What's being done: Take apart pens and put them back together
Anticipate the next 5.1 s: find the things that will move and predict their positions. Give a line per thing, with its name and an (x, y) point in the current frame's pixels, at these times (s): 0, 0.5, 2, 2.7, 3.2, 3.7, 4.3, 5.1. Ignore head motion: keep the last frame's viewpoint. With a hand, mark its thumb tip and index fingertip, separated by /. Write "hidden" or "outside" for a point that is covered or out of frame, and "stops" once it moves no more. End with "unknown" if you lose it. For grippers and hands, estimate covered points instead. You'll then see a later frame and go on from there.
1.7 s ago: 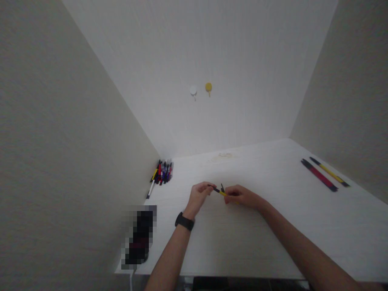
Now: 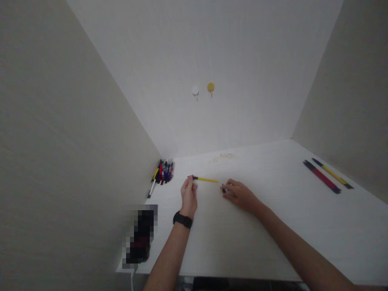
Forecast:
yellow pen with black grip: (204, 179) (204, 180) (209, 181) (210, 182) (213, 184) (213, 187) (222, 196) (228, 185)
black pen end piece: (224, 189) (230, 184) (226, 184) (226, 186) (225, 187) (224, 193) (234, 206) (234, 200)
left hand: (192, 177)/(193, 176) (192, 177)/(194, 176) (195, 177)/(198, 176) (197, 177)/(198, 176) (202, 179)/(203, 178) (201, 179)/(203, 179) (210, 182)/(212, 182) (202, 178)/(211, 182)
right hand: (224, 194)/(221, 190) (231, 184)/(227, 185) (227, 185)/(229, 184) (226, 188)/(228, 187) (226, 191)/(228, 189) (226, 197)/(227, 198) (223, 197)/(226, 201) (227, 188)/(231, 191)

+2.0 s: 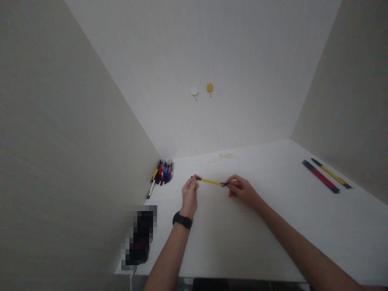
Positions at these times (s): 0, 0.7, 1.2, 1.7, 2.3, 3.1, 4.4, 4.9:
yellow pen with black grip: (209, 181) (210, 182) (213, 185) (213, 187) (222, 196) (227, 185) (324, 188) (324, 188)
black pen end piece: (226, 184) (225, 186) (225, 188) (224, 194) (234, 206) (234, 200) (335, 204) (335, 204)
left hand: (195, 177)/(197, 176) (196, 177)/(198, 176) (201, 179)/(203, 178) (201, 179)/(203, 180) (209, 183)/(212, 182) (201, 178)/(211, 182) (204, 180)/(211, 186) (188, 177)/(186, 177)
right hand: (227, 185)/(229, 185) (226, 188)/(228, 187) (226, 191)/(227, 189) (226, 198)/(226, 198) (223, 197)/(226, 201) (226, 189)/(231, 192) (240, 182)/(246, 190) (243, 182)/(247, 188)

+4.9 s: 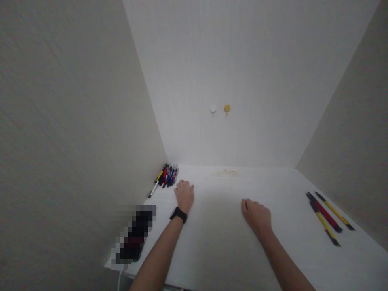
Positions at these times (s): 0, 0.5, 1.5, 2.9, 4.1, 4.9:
translucent gray pen: hidden hidden (231, 195) (224, 215) (223, 215) (224, 209)
clear pen front section: hidden hidden (240, 191) (213, 200) (214, 201) (216, 199)
left hand: (192, 185)/(189, 184) (180, 184)/(179, 183) (219, 204)/(217, 200) (211, 198)/(216, 203) (214, 198)/(215, 202) (215, 197)/(218, 195)
right hand: (245, 201)/(247, 208) (245, 201)/(246, 207) (228, 199)/(225, 196) (224, 214)/(219, 223) (222, 215)/(221, 222) (220, 215)/(226, 212)

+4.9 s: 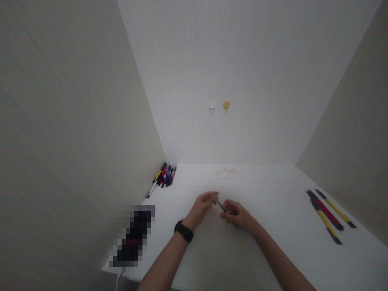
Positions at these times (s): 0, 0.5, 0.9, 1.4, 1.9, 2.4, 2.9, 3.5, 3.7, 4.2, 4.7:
translucent gray pen: (224, 209) (223, 209) (225, 210) (224, 211) (225, 212) (225, 212) (230, 216) (232, 217) stops
clear pen front section: (216, 199) (214, 198) (215, 197) (214, 197) (214, 199) (214, 197) (206, 191) (204, 190) (202, 194) hidden hidden
left hand: (215, 196)/(218, 194) (213, 195)/(214, 195) (214, 196)/(215, 194) (215, 197)/(216, 197) (216, 199)/(215, 197) (215, 197)/(215, 196) (206, 191)/(205, 191) (205, 190)/(206, 191) (203, 194)/(203, 194) (203, 196)/(201, 191) (219, 200)/(221, 201)
right hand: (220, 215)/(226, 212) (222, 212)/(222, 213) (223, 209)/(219, 210) (221, 212)/(222, 212) (221, 211)/(224, 212) (221, 210)/(222, 213) (223, 211)/(218, 207) (223, 205)/(218, 210) (223, 205)/(219, 210) (223, 205)/(219, 210) (222, 208)/(218, 215)

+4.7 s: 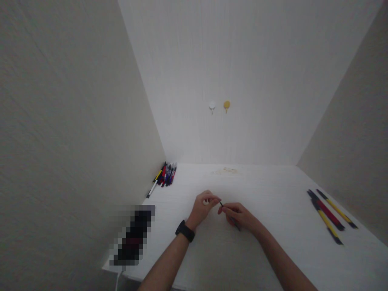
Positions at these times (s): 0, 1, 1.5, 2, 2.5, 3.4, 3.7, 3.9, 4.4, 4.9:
translucent gray pen: (233, 219) (234, 220) (234, 221) (235, 220) (232, 216) (236, 207) (237, 200) (235, 200) (234, 209) (236, 206)
thin black ink refill: (221, 204) (213, 194) (193, 181) (213, 198) (212, 198) (216, 200) (218, 196) (215, 196) (220, 203) (222, 197)
left hand: (219, 200)/(221, 201) (216, 196)/(216, 197) (194, 185)/(195, 182) (212, 200)/(214, 200) (210, 196)/(211, 193) (214, 202)/(216, 199) (213, 196)/(217, 192) (213, 195)/(217, 199) (214, 195)/(216, 193) (202, 189)/(204, 187)
right hand: (222, 208)/(219, 214) (222, 206)/(219, 213) (223, 205)/(220, 212) (226, 202)/(221, 208) (227, 202)/(220, 199) (233, 196)/(230, 195) (238, 194)/(235, 196) (232, 198)/(230, 199) (223, 208)/(221, 213) (226, 204)/(225, 210)

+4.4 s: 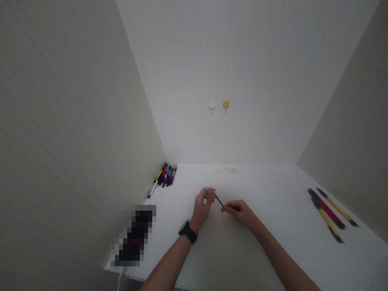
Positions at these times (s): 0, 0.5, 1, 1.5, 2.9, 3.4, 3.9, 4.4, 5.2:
translucent gray pen: (235, 209) (237, 205) (237, 204) (233, 207) (234, 201) (235, 198) (234, 196) (235, 195) (237, 202)
thin black ink refill: (220, 202) (223, 196) (224, 195) (224, 198) (223, 206) stops
left hand: (214, 195)/(216, 192) (202, 189)/(204, 187) (213, 198)/(214, 201) (210, 193)/(210, 190) (220, 202)/(219, 196) (222, 204)/(220, 200) (225, 207)/(223, 203) (222, 202)/(223, 199) (208, 191)/(208, 192)
right hand: (223, 207)/(221, 213) (226, 203)/(225, 210) (227, 201)/(226, 208) (226, 205)/(228, 212) (225, 200)/(228, 202) (229, 197)/(227, 197) (230, 198)/(227, 196) (233, 195)/(230, 193) (233, 200)/(235, 203)

